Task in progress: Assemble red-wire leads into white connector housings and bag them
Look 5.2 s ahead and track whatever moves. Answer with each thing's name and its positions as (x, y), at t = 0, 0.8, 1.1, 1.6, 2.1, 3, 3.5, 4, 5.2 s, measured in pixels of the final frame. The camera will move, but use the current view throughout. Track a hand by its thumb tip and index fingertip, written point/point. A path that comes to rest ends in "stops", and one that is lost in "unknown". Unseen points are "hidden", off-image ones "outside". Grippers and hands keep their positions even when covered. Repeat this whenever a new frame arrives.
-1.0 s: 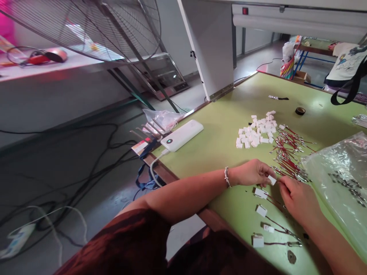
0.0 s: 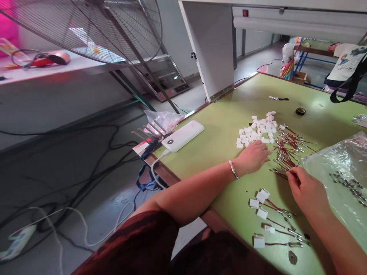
white connector housing: hidden (273, 163) (274, 168) (272, 175) (274, 179) (260, 198) (260, 198) (260, 198) hidden
red wire lead: (285, 176) (283, 176) (281, 177) (280, 185) (278, 193) (274, 208) (274, 208) (274, 208) hidden
white connector housing: hidden hidden hidden hidden (253, 155) (261, 158) (266, 162) (272, 168) (255, 203)
red wire lead: hidden hidden hidden hidden hidden (286, 177) (279, 178) (282, 178) (270, 211)
white connector housing: hidden hidden hidden hidden hidden hidden (249, 147) (249, 147) (254, 152)
left hand: (267, 156)/(269, 153) (275, 159)/(272, 164) (278, 163)/(271, 168) (278, 173)/(271, 174) (282, 176)/(273, 178) (262, 162)/(267, 154) (269, 156)/(270, 161) (274, 168)/(273, 166) (256, 153)/(256, 156)
right hand: (289, 174)/(289, 175) (285, 179)/(282, 181) (283, 180)/(282, 188) (281, 187)/(285, 196) (278, 184)/(278, 192) (289, 174)/(288, 176) (278, 180)/(278, 191) (280, 180)/(279, 190) (284, 176)/(285, 180)

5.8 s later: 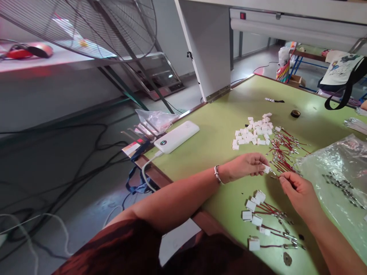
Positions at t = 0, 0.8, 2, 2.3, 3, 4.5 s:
white connector housing: (267, 169) (267, 181) (273, 182) (273, 182) hidden hidden
red wire lead: (279, 177) (276, 184) (283, 196) (283, 196) hidden hidden
white connector housing: hidden hidden (258, 163) (265, 171) (265, 181) (265, 182)
red wire lead: hidden hidden (282, 178) (279, 179) (274, 185) (273, 184)
left hand: (266, 168)/(267, 168) (270, 183)/(269, 182) (259, 167)/(260, 162) (268, 179)/(269, 172) (268, 188)/(269, 183) (271, 189)/(268, 184)
right hand: (280, 178)/(279, 184) (276, 185)/(275, 188) (282, 178)/(283, 184) (279, 180)/(278, 184) (276, 186)/(273, 189) (275, 186)/(273, 191)

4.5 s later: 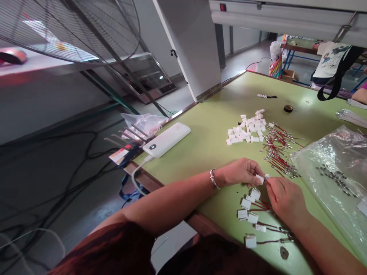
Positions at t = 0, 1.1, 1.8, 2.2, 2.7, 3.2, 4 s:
white connector housing: (260, 180) (256, 193) stops
red wire lead: (267, 181) (269, 201) stops
white connector housing: hidden (232, 143) (257, 167) (256, 168) (255, 175) (255, 176) (252, 180)
red wire lead: hidden hidden (271, 175) (270, 177) (268, 182) (268, 183) (272, 188)
left hand: (265, 186)/(263, 180) (236, 148)/(236, 144) (262, 163)/(264, 166) (264, 165)/(262, 168) (265, 178)/(263, 176) (261, 165)/(261, 163) (249, 151)/(251, 152)
right hand: (269, 183)/(267, 188) (275, 177)/(276, 181) (272, 177)/(271, 181) (272, 179)/(272, 185) (270, 184)/(268, 187) (266, 185)/(269, 192) (278, 171)/(279, 174)

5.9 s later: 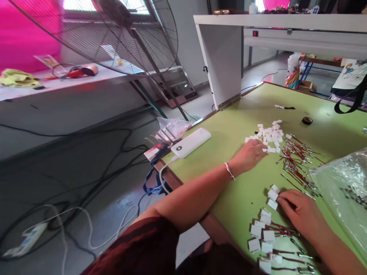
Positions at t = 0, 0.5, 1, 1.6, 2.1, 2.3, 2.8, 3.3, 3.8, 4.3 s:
red wire lead: (281, 202) (283, 217) (283, 217) (283, 217) (283, 217) (283, 217) hidden hidden hidden hidden
white connector housing: hidden (266, 161) (267, 161) (278, 174) (279, 178) (279, 180) (279, 190) (272, 195) stops
red wire lead: hidden (288, 183) (290, 184) (285, 189) (286, 191) (287, 192) (286, 196) (284, 210) stops
white connector housing: hidden hidden hidden hidden hidden hidden (261, 164) (260, 166) (267, 172) (272, 176)
red wire lead: hidden hidden hidden hidden hidden hidden hidden (290, 177) (290, 186) (283, 186)
left hand: (268, 159)/(270, 155) (264, 154)/(267, 154) (269, 164)/(272, 162) (279, 170)/(280, 171) (280, 175)/(280, 174) (280, 179)/(280, 176) (282, 192)/(284, 193) (264, 161)/(260, 162) (271, 168)/(272, 169) (278, 172)/(276, 175)
right hand: (279, 199)/(277, 204) (293, 186)/(293, 189) (290, 187)/(288, 190) (287, 189)/(289, 205) (287, 192)/(289, 203) (287, 194)/(290, 204) (281, 198)/(285, 209) (296, 179)/(295, 181) (288, 188)/(289, 195) (285, 190)/(286, 200)

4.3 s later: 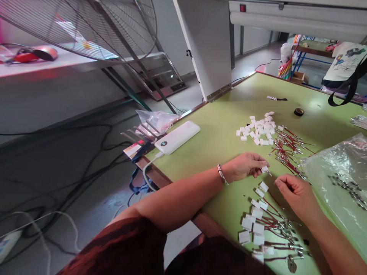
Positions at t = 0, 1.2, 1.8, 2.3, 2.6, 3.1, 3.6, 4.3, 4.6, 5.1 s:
white connector housing: (264, 169) (265, 175) (268, 176) (270, 179) (266, 184) (262, 188) (262, 188) hidden hidden hidden
red wire lead: (275, 178) (276, 180) (278, 180) (277, 181) (275, 191) hidden hidden hidden hidden hidden
white connector housing: hidden hidden hidden hidden hidden hidden (263, 155) (271, 167) (272, 171) (273, 177)
left hand: (270, 164)/(268, 167) (271, 172)/(267, 175) (275, 173)/(269, 176) (278, 179)/(271, 181) (261, 142)/(259, 141) (259, 136)/(262, 134) (267, 160)/(264, 156) (273, 173)/(276, 169) (275, 175)/(276, 172) (275, 182)/(275, 177)
right hand: (277, 182)/(278, 191) (279, 183)/(279, 189) (280, 182)/(281, 187) (276, 183)/(277, 189) (272, 190)/(272, 194) (291, 170)/(291, 171) (290, 185)/(291, 189) (285, 180)/(285, 184) (287, 181)/(281, 180) (288, 181)/(286, 185)

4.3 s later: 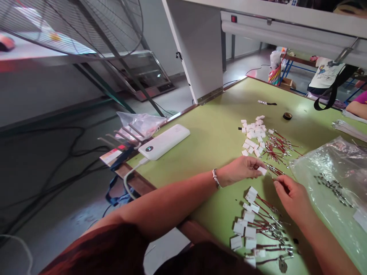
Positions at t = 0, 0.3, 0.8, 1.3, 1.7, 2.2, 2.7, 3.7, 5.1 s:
white connector housing: (262, 170) (263, 174) (264, 180) (263, 178) (263, 181) (260, 195) (261, 190) stops
red wire lead: (274, 179) (274, 181) (274, 182) (273, 184) (270, 186) (272, 207) (273, 203) hidden hidden
white connector housing: hidden hidden hidden hidden hidden (246, 161) (248, 163) (263, 178) (254, 188)
red wire lead: hidden hidden hidden hidden hidden hidden (275, 174) (271, 182) hidden
left hand: (264, 176)/(267, 172) (266, 178)/(267, 175) (266, 184)/(266, 180) (266, 183)/(267, 181) (264, 186)/(267, 184) (260, 193)/(259, 189) (251, 168)/(251, 165) (266, 177)/(264, 176) (260, 164)/(262, 160)
right hand: (276, 182)/(276, 186) (277, 183)/(272, 182) (278, 183)/(277, 187) (276, 185)/(272, 186) (272, 186)/(271, 195) (279, 177)/(278, 179) (278, 176)/(278, 178) (273, 183)/(273, 190) (278, 176)/(277, 177)

